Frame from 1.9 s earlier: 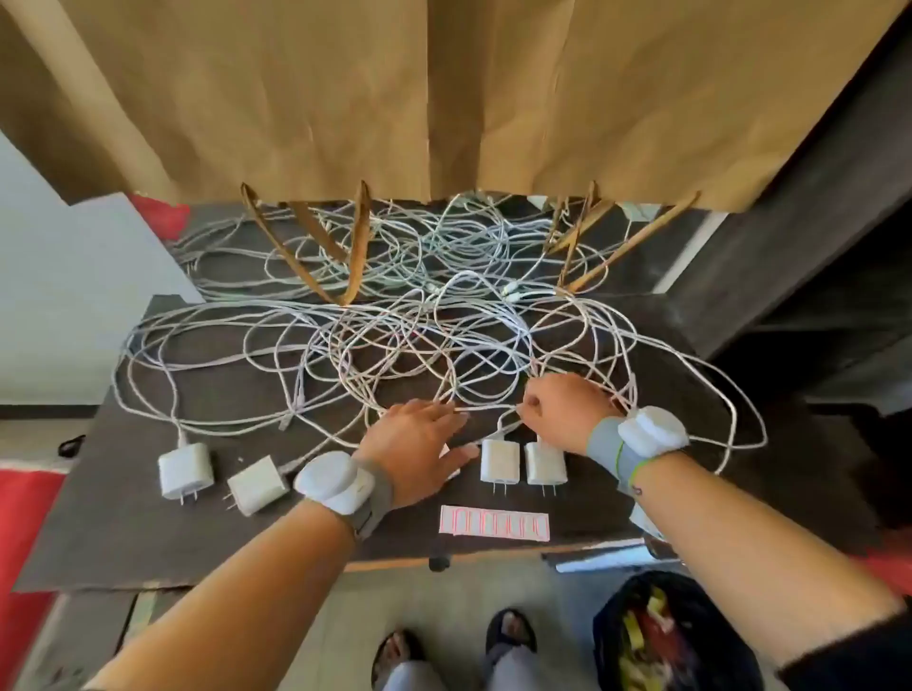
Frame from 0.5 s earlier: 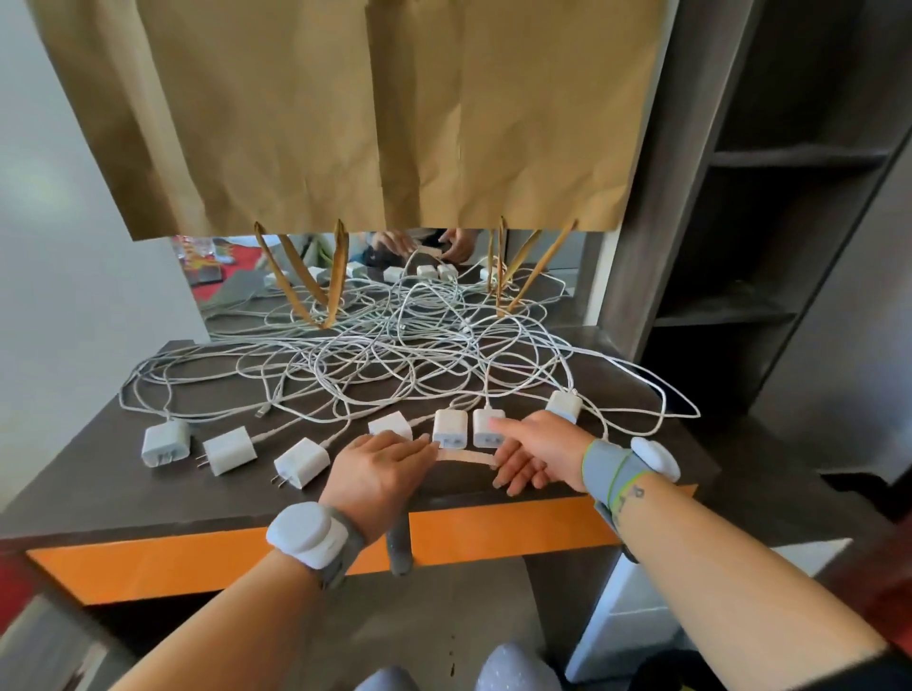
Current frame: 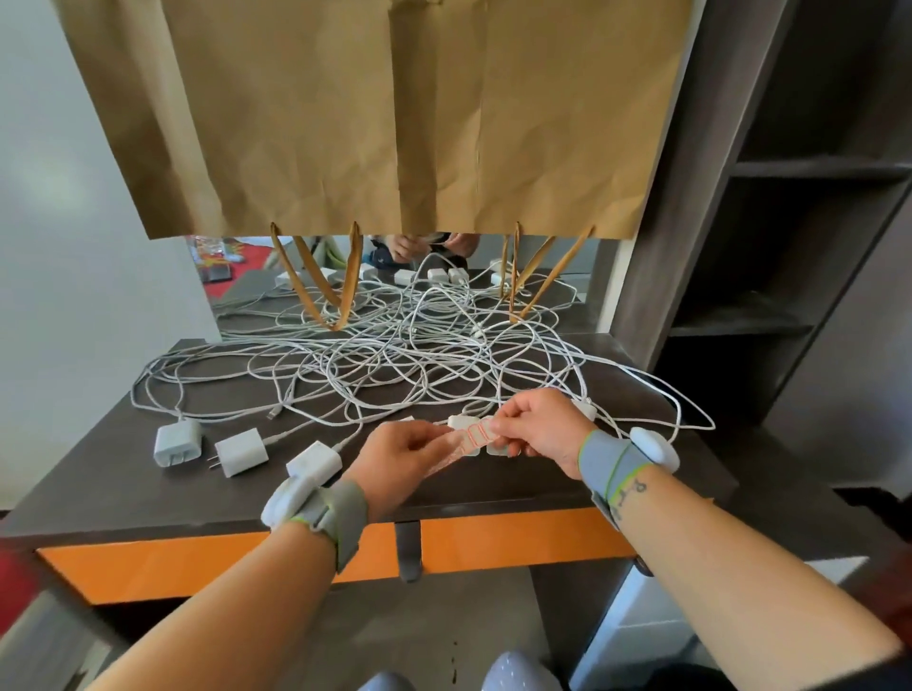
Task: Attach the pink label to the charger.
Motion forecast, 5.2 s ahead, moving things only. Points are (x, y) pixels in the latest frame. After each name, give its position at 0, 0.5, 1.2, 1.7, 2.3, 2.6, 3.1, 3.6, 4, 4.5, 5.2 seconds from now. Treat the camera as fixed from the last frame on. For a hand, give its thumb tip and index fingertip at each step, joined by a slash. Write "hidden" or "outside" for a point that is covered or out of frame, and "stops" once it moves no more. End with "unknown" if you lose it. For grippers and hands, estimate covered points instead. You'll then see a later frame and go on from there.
strip of pink labels on yellow backing: (465, 443) (448, 439) (482, 429) (511, 429) (592, 507) (594, 508) (593, 508) (592, 508) (590, 505) (544, 450) (540, 453)
pink label: hidden hidden hidden hidden (634, 452) (625, 452) (622, 460) stops
left hand: (460, 436)/(460, 437) (468, 421)/(473, 425) (499, 416)/(499, 430) (510, 426)/(517, 436) (596, 505)/(593, 518) (597, 503)/(592, 516) (599, 502)/(591, 514) (599, 502)/(594, 515) (597, 498)/(598, 510) (540, 449)/(548, 459) (553, 443)/(556, 455)
right hand: (494, 427)/(494, 429) (489, 421)/(478, 415) (499, 421)/(497, 427) (535, 418)/(531, 431) (646, 447)/(649, 457) (637, 443)/(646, 454) (625, 465)/(638, 463) (607, 445)/(637, 457) (639, 458)/(639, 454) (576, 443)/(564, 430) (555, 449)/(553, 450)

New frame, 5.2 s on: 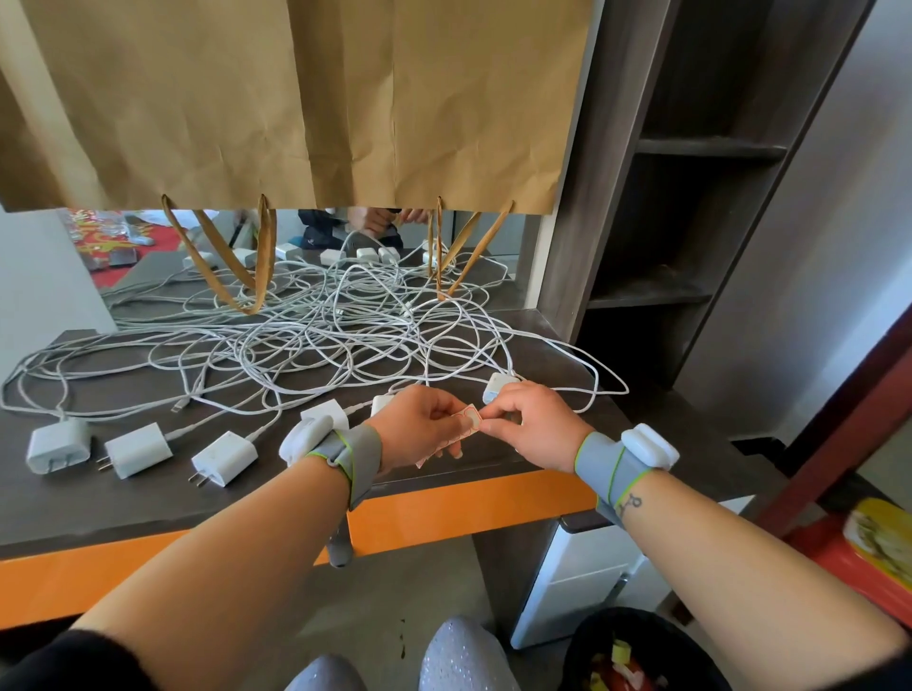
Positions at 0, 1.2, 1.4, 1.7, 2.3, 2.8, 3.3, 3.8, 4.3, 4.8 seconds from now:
strip of pink labels on yellow backing: (460, 426) (491, 428) (491, 428) (491, 428) (488, 427) (461, 411) (393, 405) (371, 418) (377, 415) (380, 414)
left hand: (472, 415)/(475, 426) (495, 421)/(492, 434) (495, 420)/(492, 434) (495, 421)/(491, 433) (493, 420)/(497, 430) (473, 392)/(473, 406) (385, 414)/(400, 420) (389, 405)/(391, 415) (399, 399)/(398, 412) (398, 404)/(393, 415)
right hand: (475, 421)/(473, 422) (514, 367)/(517, 374) (512, 372)/(514, 378) (509, 384)/(513, 383) (501, 384)/(510, 377) (525, 374)/(516, 372) (427, 385)/(419, 382) (412, 392)/(389, 389) (396, 408)/(397, 405) (399, 403)/(402, 405)

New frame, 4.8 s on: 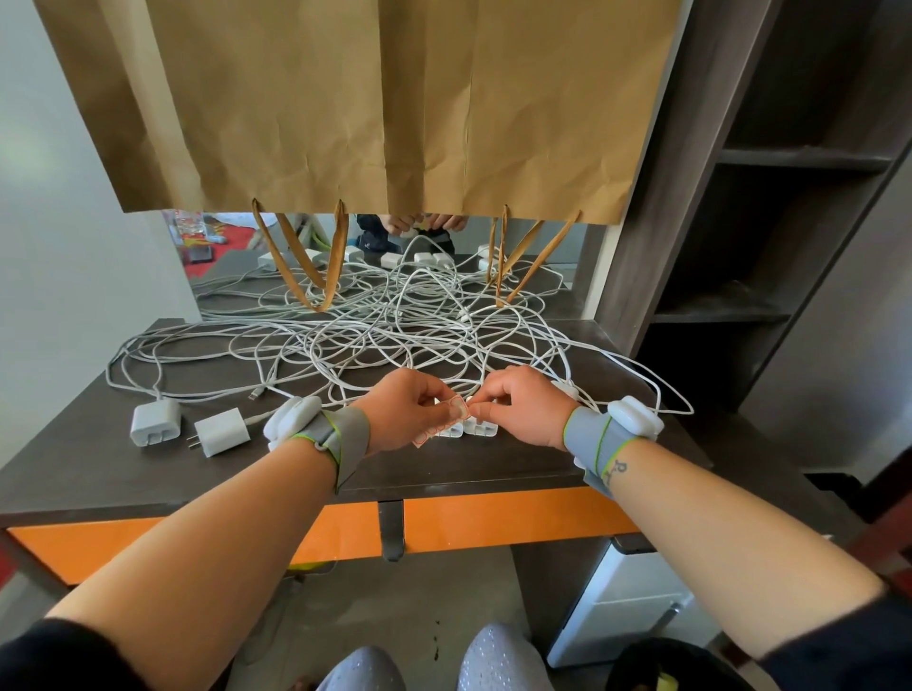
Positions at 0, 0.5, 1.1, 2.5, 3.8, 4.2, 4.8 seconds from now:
strip of pink labels on yellow backing: (445, 416) (442, 444) (457, 457) (451, 447) (400, 420) (406, 418) (408, 416)
pink label: hidden (486, 392) (484, 401) (490, 413) hidden hidden hidden
left hand: (463, 407)/(458, 418) (449, 437)/(447, 441) (464, 452)/(469, 456) (462, 439)/(461, 446) (402, 412)/(408, 424) (405, 413)/(413, 420) (405, 411)/(414, 415)
right hand: (464, 407)/(465, 409) (499, 389)/(497, 397) (492, 390)/(494, 394) (517, 392)/(508, 389) (410, 416)/(415, 430) (417, 412)/(418, 427) (420, 404)/(418, 416)

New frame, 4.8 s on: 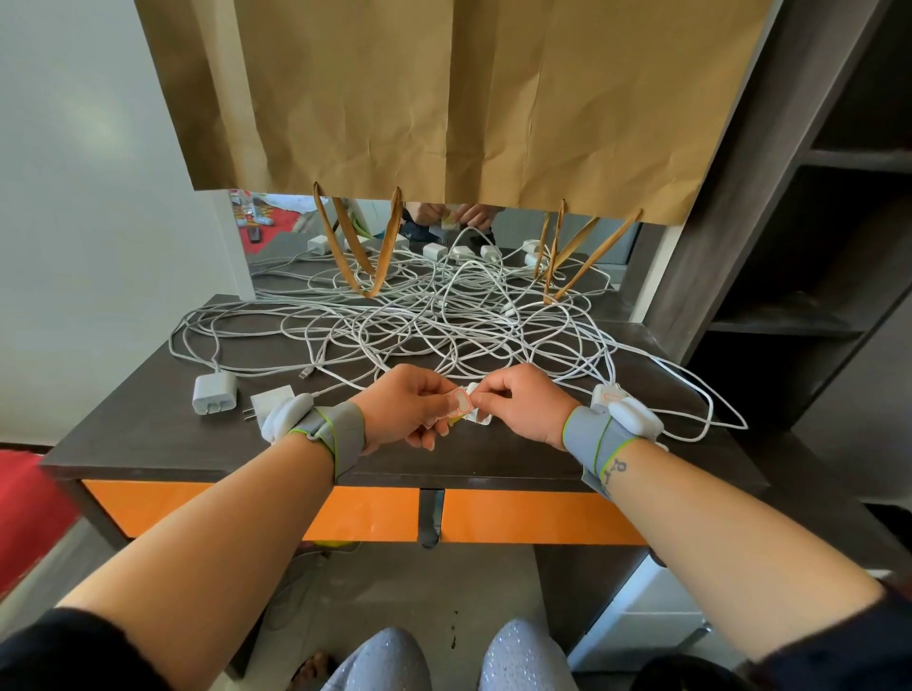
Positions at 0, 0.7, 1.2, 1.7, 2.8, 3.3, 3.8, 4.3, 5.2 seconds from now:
strip of pink labels on yellow backing: (457, 406) (460, 405) (463, 407) (464, 405) (465, 433) (432, 411) (397, 383) (411, 389) (422, 396)
left hand: (455, 401)/(463, 406) (461, 395)/(468, 406) (463, 398)/(471, 406) (460, 398)/(468, 407) (464, 428)/(467, 432) (432, 404)/(433, 414) (395, 388)/(404, 386) (405, 393)/(411, 400) (416, 394)/(425, 395)
right hand: (470, 396)/(466, 408) (474, 398)/(468, 407) (465, 395)/(472, 413) (477, 391)/(473, 405) (476, 389)/(486, 386) (468, 382)/(487, 383) (490, 379)/(493, 384) (496, 363)/(488, 364) (435, 391)/(430, 391)

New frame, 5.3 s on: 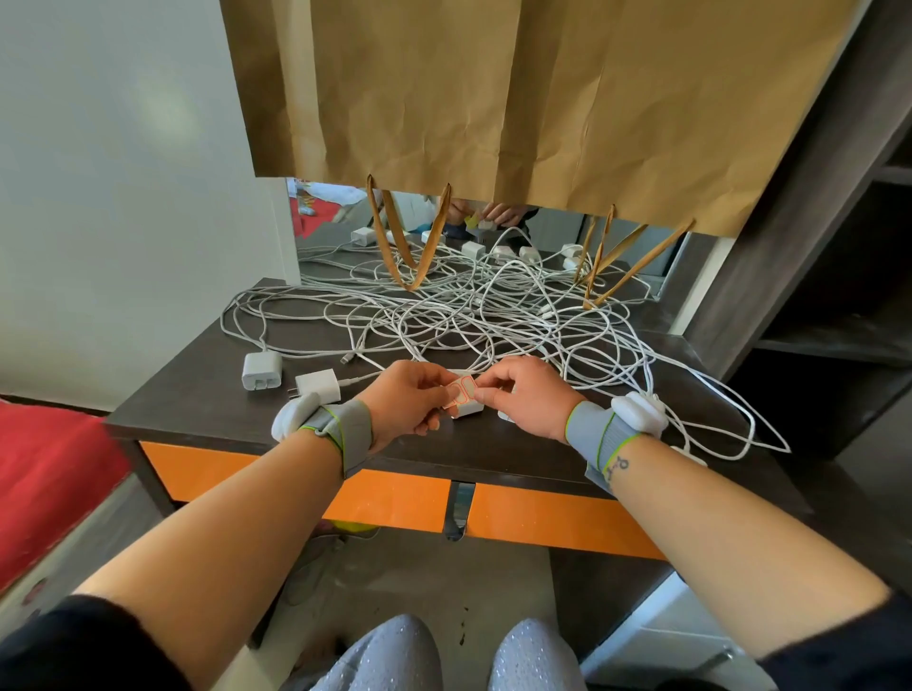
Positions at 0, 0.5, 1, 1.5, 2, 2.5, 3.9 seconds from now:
strip of pink labels on yellow backing: (462, 390) (463, 393) (467, 396) (479, 403) (477, 400) stops
left hand: (457, 386)/(467, 389) (458, 392)/(476, 389) (466, 388)/(470, 387) (449, 422)/(430, 412) (468, 388)/(471, 402) stops
right hand: (469, 388)/(470, 390) (472, 384)/(480, 392) (482, 387)/(482, 395) (498, 393)/(496, 400) (490, 388)/(487, 399) (480, 394)/(477, 401) (481, 389)/(478, 400)

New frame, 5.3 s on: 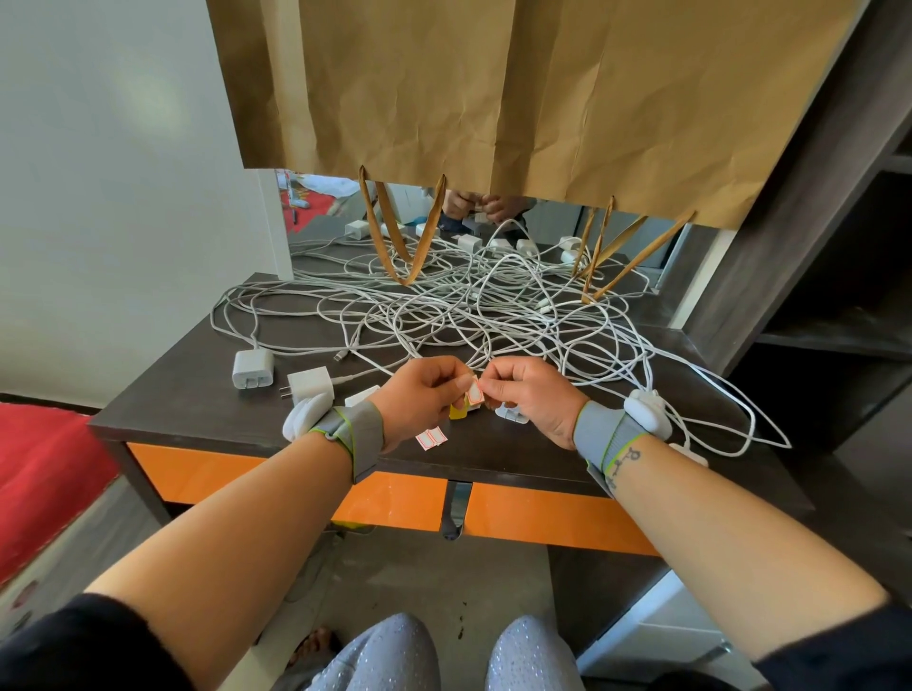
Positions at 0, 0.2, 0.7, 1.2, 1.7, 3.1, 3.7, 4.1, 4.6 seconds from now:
strip of pink labels on yellow backing: (462, 403) (460, 405) (451, 402) (438, 428) (437, 428) (437, 428) (429, 403) (413, 407) (417, 401)
pink label: (475, 392) (476, 394) (481, 375) (469, 379) (460, 383) (458, 386) (457, 386) hidden hidden
left hand: (468, 377)/(471, 393) (466, 379)/(469, 395) (442, 386)/(441, 404) (441, 410)/(443, 419) (440, 409)/(440, 420) (440, 409)/(442, 413) (424, 386)/(426, 400) (406, 390)/(409, 406) (405, 382)/(410, 396)
right hand: (476, 385)/(478, 395) (478, 387)/(479, 397) (485, 367)/(486, 384) (472, 372)/(480, 380) (463, 378)/(472, 384) (456, 395)/(466, 376) (475, 370)/(468, 370) (437, 386)/(425, 381) (428, 421)/(432, 399)

